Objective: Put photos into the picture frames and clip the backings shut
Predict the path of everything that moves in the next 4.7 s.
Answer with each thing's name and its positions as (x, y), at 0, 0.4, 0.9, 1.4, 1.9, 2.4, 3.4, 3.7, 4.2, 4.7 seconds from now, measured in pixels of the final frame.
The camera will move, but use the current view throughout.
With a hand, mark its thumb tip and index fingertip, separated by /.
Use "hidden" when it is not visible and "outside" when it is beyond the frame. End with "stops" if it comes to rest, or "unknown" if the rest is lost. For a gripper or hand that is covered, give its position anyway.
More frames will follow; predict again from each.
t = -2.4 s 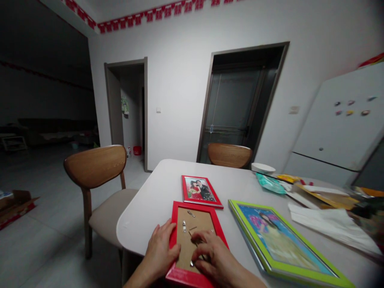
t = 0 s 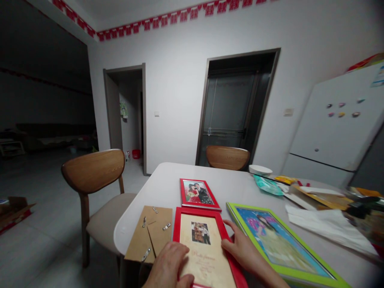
red picture frame: (202, 246) (208, 245) (213, 243) (208, 246) stops
cream printed paper insert: (203, 249) (208, 249) (207, 239) (164, 237) hidden hidden (155, 236) (155, 236) (155, 236) (158, 234)
purple wedding photo: hidden hidden hidden (174, 229) (181, 238) (182, 239) (183, 232) (176, 239) (174, 239) (177, 238)
left hand: (186, 280)/(191, 253) (197, 287)/(197, 253) (208, 278)/(213, 244) (165, 242)/(158, 215) (167, 259)/(164, 229) (169, 258)/(165, 229) (183, 253)/(180, 228) (165, 274)/(169, 254) (154, 251)/(144, 235) (166, 246)/(161, 227)
right hand: (227, 239)/(222, 221) (225, 233)/(226, 215) (222, 220)/(223, 205) (229, 235)/(224, 216) (227, 238)/(221, 231) (199, 246)/(195, 235) (191, 248)/(187, 235) (188, 252)/(183, 246) (188, 258)/(182, 244) (187, 253)/(183, 247)

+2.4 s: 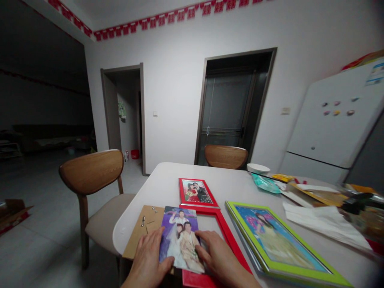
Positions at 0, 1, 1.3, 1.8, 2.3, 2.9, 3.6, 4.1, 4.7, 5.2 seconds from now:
cream printed paper insert: hidden (154, 236) (154, 236) (154, 236) (157, 234) (210, 232) (207, 234) (204, 235) (203, 241) (201, 243)
purple wedding photo: (181, 238) (182, 231) (175, 238) (173, 238) (176, 237) (206, 247) (208, 245) (206, 246) hidden hidden
left hand: (169, 257)/(164, 228) (182, 252)/(179, 227) (164, 273)/(169, 253) (153, 251)/(143, 235) (165, 245)/(160, 227) outside/(223, 241) (195, 285)/(196, 241) (195, 271)/(200, 249) (201, 287)/(201, 262) (179, 281)/(184, 245)
right hand: (197, 244)/(194, 234) (190, 246)/(185, 233) (187, 250)/(182, 245) (187, 256)/(181, 243) (186, 251)/(182, 246) (222, 231)/(209, 221) (218, 237)/(211, 220) (223, 239)/(217, 221) (216, 249)/(213, 241) (208, 247)/(205, 244)

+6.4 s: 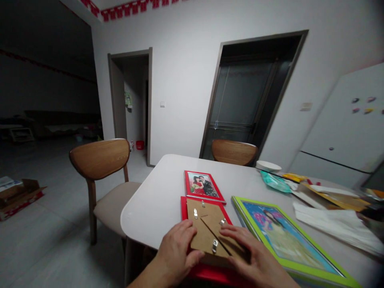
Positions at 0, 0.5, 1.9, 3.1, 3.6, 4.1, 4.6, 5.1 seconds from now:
red picture frame: (211, 238) (206, 234) (205, 231) (205, 232) (204, 232) (205, 234) (223, 217) (276, 216)
brown frame backing board: (211, 229) (206, 232) (202, 232) (202, 232) (202, 232) (204, 231) (222, 210) hidden
left hand: (199, 257)/(198, 234) (205, 280)/(204, 249) (198, 273)/(197, 245) (197, 279)/(197, 252) (198, 280)/(197, 243) (198, 263)/(202, 256) (232, 255)/(225, 246) (269, 240)/(257, 221)
right hand: (231, 258)/(217, 236) (224, 256)/(211, 243) (216, 224)/(215, 229) (197, 209)/(192, 208) (194, 204)/(196, 207) (208, 198)/(206, 203) (220, 222)/(209, 222) (292, 211)/(282, 202)

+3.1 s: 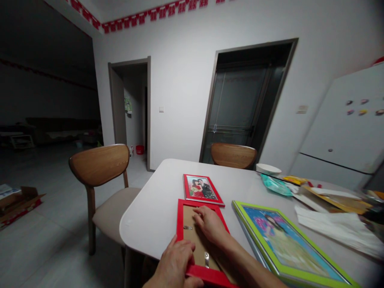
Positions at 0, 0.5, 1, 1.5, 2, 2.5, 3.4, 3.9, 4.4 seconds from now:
red picture frame: (205, 238) (205, 238) (206, 240) (222, 222) (276, 220) (280, 227) (283, 228) stops
brown frame backing board: (201, 240) (201, 240) (204, 237) (221, 215) hidden hidden hidden hidden hidden
purple wedding photo: hidden hidden hidden hidden (275, 219) (279, 225) (283, 227) stops
red picture frame: (202, 190) (202, 190) (202, 190) (202, 190) (202, 190) (202, 190) (197, 220) (192, 207) (203, 231)
brown frame backing board: hidden hidden hidden hidden hidden hidden hidden (210, 212) (207, 230)
photo of couple in red dress and dark suit: (202, 189) (202, 189) (202, 189) (202, 189) (202, 189) (202, 189) (194, 217) hidden hidden
left hand: outside/(198, 260) outside/(197, 250) (199, 271)/(203, 264) (232, 262)/(225, 252) (270, 246)/(257, 226) (246, 230)/(242, 216) unknown
right hand: (197, 215)/(192, 213) (194, 209)/(196, 212) (207, 203)/(206, 208) (219, 227)/(208, 228) (292, 215)/(282, 205) (295, 211)/(292, 204) (229, 246)/(224, 228) (221, 227)/(217, 213) (219, 250)/(213, 239)

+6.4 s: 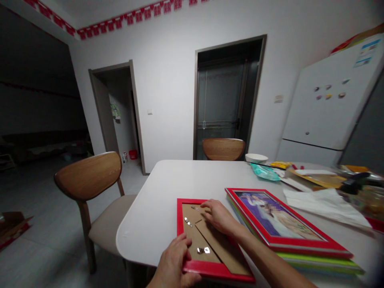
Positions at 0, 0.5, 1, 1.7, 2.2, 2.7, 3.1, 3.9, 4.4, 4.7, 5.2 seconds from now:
red picture frame: (209, 237) (210, 236) (210, 237) (212, 241) (210, 235) (215, 231) (215, 228) (211, 236) (211, 239) stops
brown frame backing board: (208, 236) (208, 236) (208, 234) (197, 229) (156, 224) (162, 231) (153, 233) stops
photo of couple in red dress and dark suit: hidden hidden hidden hidden (208, 232) (212, 228) (208, 220) (177, 231) (175, 225) (174, 208) (215, 228)
left hand: (198, 282)/(193, 263) (197, 279)/(197, 255) (198, 278)/(197, 260) (186, 229)/(185, 220) (148, 221)/(149, 220) (150, 229)/(147, 214) (227, 253)/(210, 215) (161, 249)/(161, 234) (182, 259)/(186, 228) (167, 215)/(167, 201) (198, 247)/(192, 220)
right hand: (206, 213)/(201, 209) (220, 220)/(214, 223) (209, 252)/(202, 237) (205, 233)/(198, 219) (228, 230)/(223, 217) (228, 215)/(226, 200) (221, 209)/(221, 190) (232, 233)/(223, 220) (184, 220)/(182, 206) (188, 209)/(186, 200) (223, 211)/(216, 200)

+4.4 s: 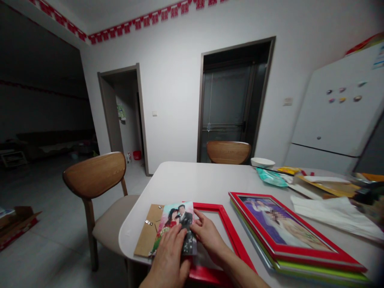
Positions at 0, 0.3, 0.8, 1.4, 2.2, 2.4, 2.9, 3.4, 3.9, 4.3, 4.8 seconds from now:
brown frame backing board: (152, 230) (152, 230) (152, 230) (152, 230) (152, 230) (152, 230) (154, 235) (152, 221) (170, 217) (190, 234) (214, 239)
photo of couple in red dress and dark suit: (176, 226) (177, 209) (217, 231) (215, 236) (215, 237) (215, 240) (206, 237) stops
left hand: (183, 260)/(187, 230) (169, 216)/(169, 202) (199, 249)/(194, 222) outside/(205, 253) outside/(203, 254) outside/(202, 253) (152, 271)/(166, 246) (149, 240)/(157, 223) (170, 239)/(173, 222) (202, 258)/(212, 241) (224, 285)/(217, 247)
right hand: (186, 221)/(185, 208) (190, 211)/(188, 202) (226, 215)/(219, 203) (226, 221)/(219, 210) (226, 222)/(219, 217) (223, 224)/(223, 222) (219, 225)/(221, 222) (213, 228)/(211, 217) (192, 206)/(181, 210) (205, 217)/(197, 216) (227, 227)/(216, 222)

